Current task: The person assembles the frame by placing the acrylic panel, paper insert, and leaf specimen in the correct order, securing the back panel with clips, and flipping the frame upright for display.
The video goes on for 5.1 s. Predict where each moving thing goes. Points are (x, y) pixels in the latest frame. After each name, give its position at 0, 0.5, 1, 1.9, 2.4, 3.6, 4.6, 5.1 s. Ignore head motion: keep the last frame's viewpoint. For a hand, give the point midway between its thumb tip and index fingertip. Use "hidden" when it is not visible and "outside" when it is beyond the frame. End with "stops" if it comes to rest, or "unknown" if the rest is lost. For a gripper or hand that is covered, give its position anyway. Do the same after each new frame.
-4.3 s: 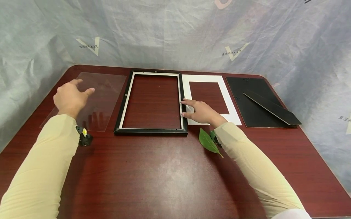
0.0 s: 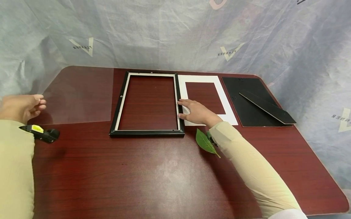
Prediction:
clear acrylic panel: hidden hidden hidden (143, 98) (146, 98) (149, 99) stops

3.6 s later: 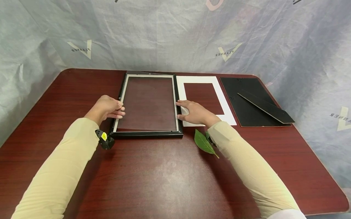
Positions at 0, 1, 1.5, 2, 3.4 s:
left hand: (124, 105) (124, 109) (125, 106) (132, 107) (141, 111)

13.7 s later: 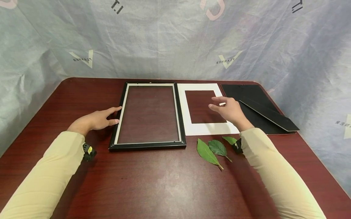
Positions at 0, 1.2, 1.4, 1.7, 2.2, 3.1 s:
right hand: (212, 102) (231, 114) (230, 116) (230, 118) (230, 120) (234, 109)

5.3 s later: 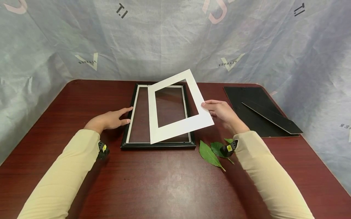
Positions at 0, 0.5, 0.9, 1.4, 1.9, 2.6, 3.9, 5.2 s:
white paper mat insert: (175, 105) (165, 108) (162, 109) (159, 110) (159, 111) stops
right hand: (204, 104) (193, 111) (189, 113) (186, 119) (186, 122) (187, 118) (191, 116) (201, 109)

